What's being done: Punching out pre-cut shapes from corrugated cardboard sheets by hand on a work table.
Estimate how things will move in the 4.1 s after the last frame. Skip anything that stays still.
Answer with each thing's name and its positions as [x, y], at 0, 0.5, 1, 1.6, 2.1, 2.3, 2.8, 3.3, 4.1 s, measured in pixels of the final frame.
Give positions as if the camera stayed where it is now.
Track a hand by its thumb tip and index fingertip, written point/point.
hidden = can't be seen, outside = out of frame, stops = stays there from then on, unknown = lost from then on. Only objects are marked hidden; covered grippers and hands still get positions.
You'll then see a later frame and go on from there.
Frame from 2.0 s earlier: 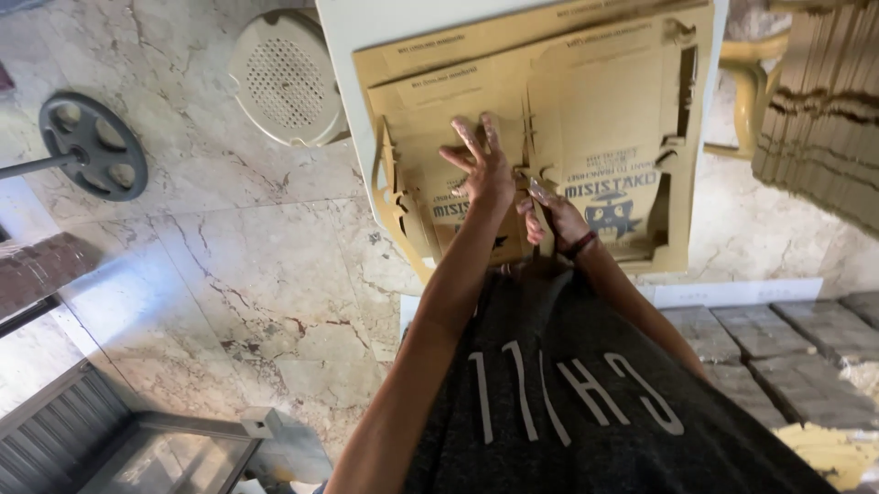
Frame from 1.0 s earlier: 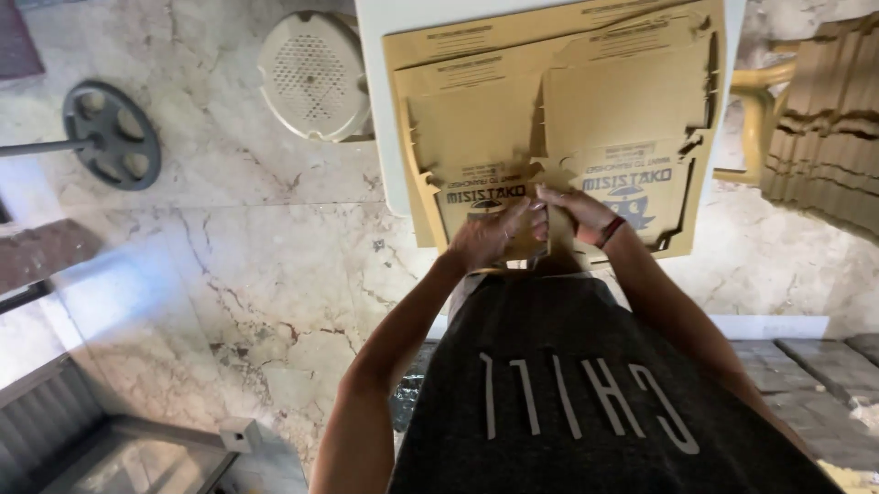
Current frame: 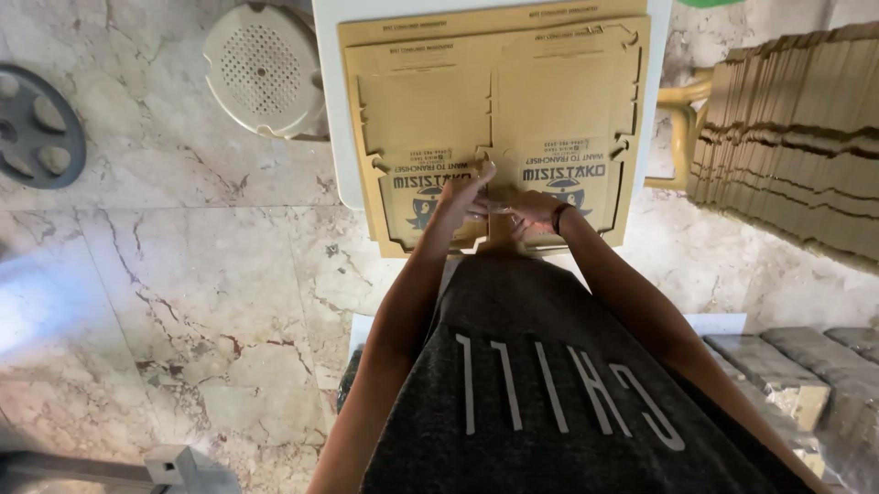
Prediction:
left hand: [498, 163]/[484, 189] [498, 142]/[501, 166] [501, 157]/[515, 179] [503, 140]/[515, 169] [482, 125]/[509, 173] [492, 131]/[507, 156] [490, 125]/[512, 157] [497, 159]/[491, 159] [509, 178]/[503, 168]
right hand: [474, 204]/[502, 204] [505, 147]/[533, 152] [494, 160]/[534, 178] [484, 142]/[519, 162] [487, 148]/[514, 158] [483, 110]/[496, 131] [481, 116]/[501, 121] [622, 189]/[647, 191] [615, 210]/[629, 195]

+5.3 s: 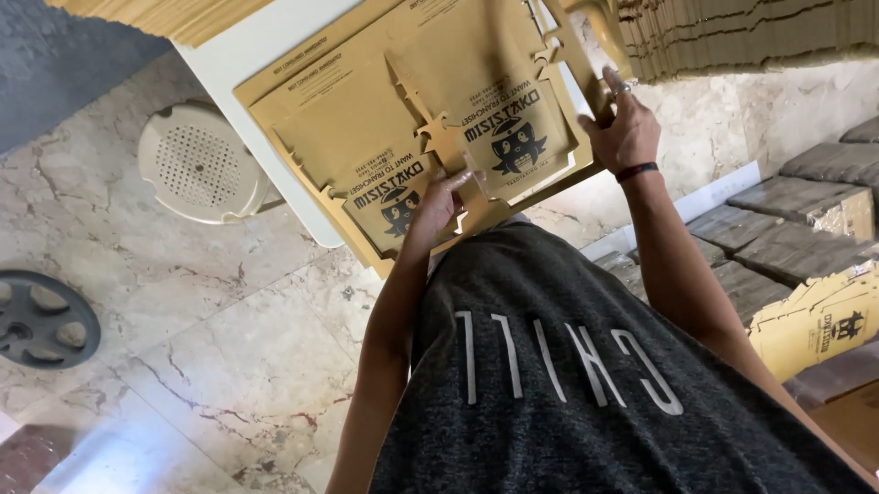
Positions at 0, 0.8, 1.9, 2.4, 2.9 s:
printed die-cut cardboard sheet: [429, 121] [429, 113] [424, 168] [450, 159] [438, 140]
left hand: [471, 169]/[473, 154] [361, 97]/[331, 72] [333, 241]/[312, 224] [456, 262]/[443, 252] [522, 230]/[534, 215]
right hand: [580, 114]/[609, 67] [487, 194]/[484, 198] [497, 183]/[508, 174] [482, 82]/[496, 63] [571, 180]/[565, 181]

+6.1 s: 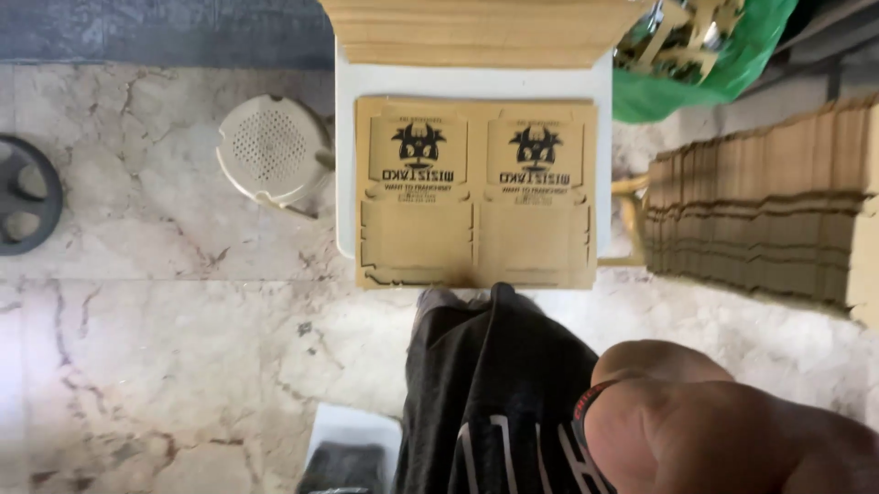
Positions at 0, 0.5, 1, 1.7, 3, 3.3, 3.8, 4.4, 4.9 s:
printed die-cut cardboard sheet: [477, 193] [477, 193] [477, 193] [508, 202] [481, 197] [497, 190] [499, 189] [506, 181] [514, 178]

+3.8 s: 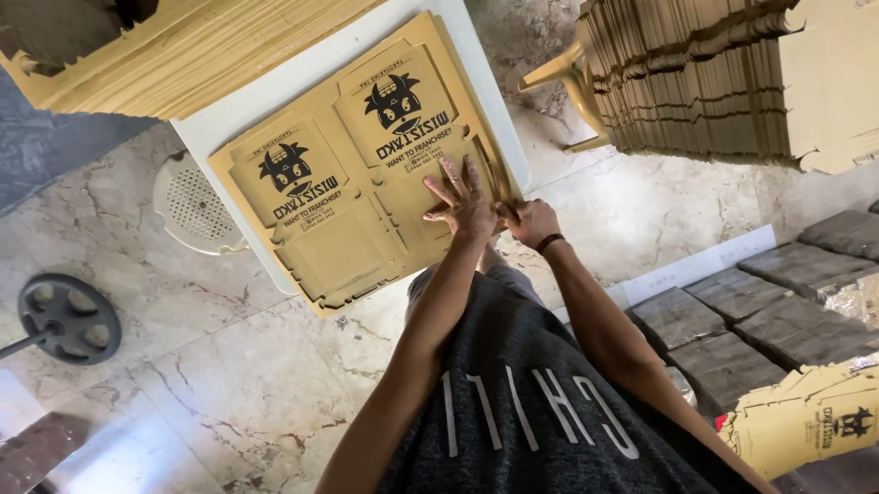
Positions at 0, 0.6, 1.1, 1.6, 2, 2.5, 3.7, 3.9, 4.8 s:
printed die-cut cardboard sheet: [365, 170] [362, 163] [355, 168] [348, 179] [352, 192] [365, 194] [377, 207] [380, 197] [378, 192]
left hand: [492, 210]/[465, 160] [493, 213]/[467, 160] [481, 222]/[469, 169] [426, 242]/[456, 225] [426, 242]/[464, 235] [426, 241]/[464, 235] [431, 232]/[466, 225] [404, 236]/[465, 218] [418, 234]/[468, 205]
right hand: [496, 212]/[518, 221] [491, 215]/[513, 221] [485, 238]/[505, 249] [469, 230]/[476, 246] [442, 244]/[444, 264] [429, 249]/[433, 270] [420, 270]/[421, 286] [421, 259]/[422, 279] [431, 243]/[426, 259]

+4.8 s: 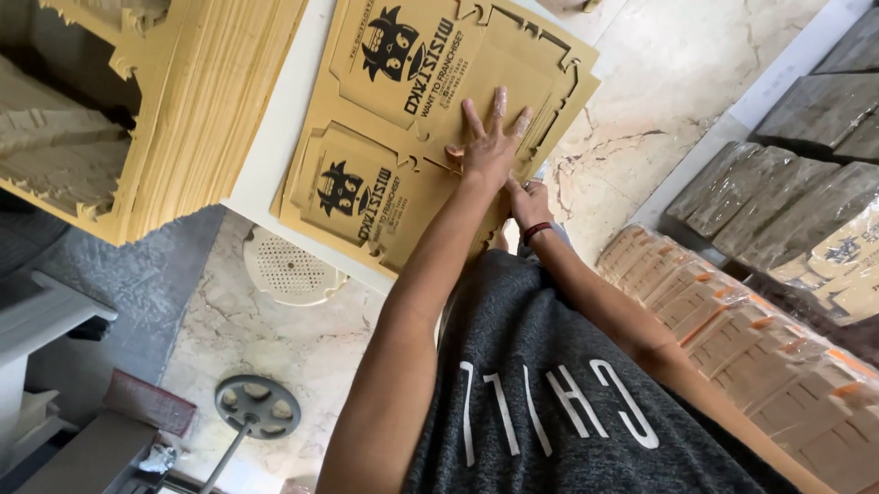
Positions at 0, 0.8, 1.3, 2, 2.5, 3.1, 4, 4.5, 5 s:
printed die-cut cardboard sheet: [429, 148] [422, 138] [416, 136] [428, 165] [405, 181] [390, 185] [396, 176] [411, 142] [409, 128]
printed cardboard box cutout: hidden hidden hidden [475, 49] [459, 71] [449, 76] outside outside outside
left hand: [489, 169]/[525, 107] [498, 165]/[521, 111] [488, 160]/[516, 114] [456, 91]/[456, 103] [403, 157]/[418, 141] [393, 152]/[408, 133] [430, 97]/[446, 91] [502, 30]/[495, 17] [536, 70]/[515, 52]
right hand: [505, 174]/[509, 193] [507, 180]/[507, 195] [576, 34]/[575, 56] [532, 156]/[535, 136] [586, 75]/[599, 73] [522, 82]/[533, 78] outside unknown

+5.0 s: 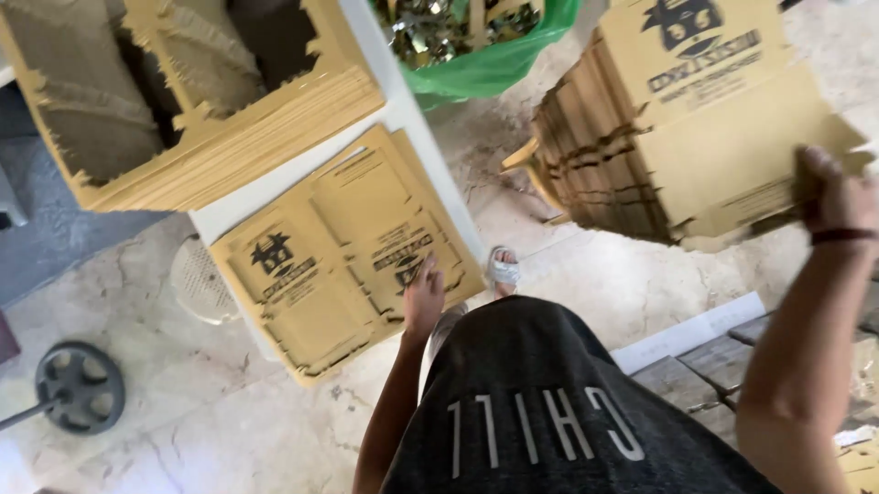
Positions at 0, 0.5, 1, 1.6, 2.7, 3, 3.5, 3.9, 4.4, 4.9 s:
printed die-cut cardboard sheet: [346, 254] [349, 253] [340, 256] [337, 259] [342, 268] stops
printed cardboard box cutout: [728, 103] [748, 103] [707, 119] hidden hidden hidden hidden hidden hidden hidden
left hand: [437, 271]/[433, 252] [429, 305]/[434, 298] [414, 345]/[411, 333] [319, 390]/[316, 388] [336, 346]/[327, 328] [366, 356]/[368, 338] [357, 337]/[364, 320] [368, 322]/[395, 311] [368, 328]/[389, 310] [356, 330]/[381, 302]
right hand: [812, 150]/[812, 148] [833, 162]/[836, 164] unknown

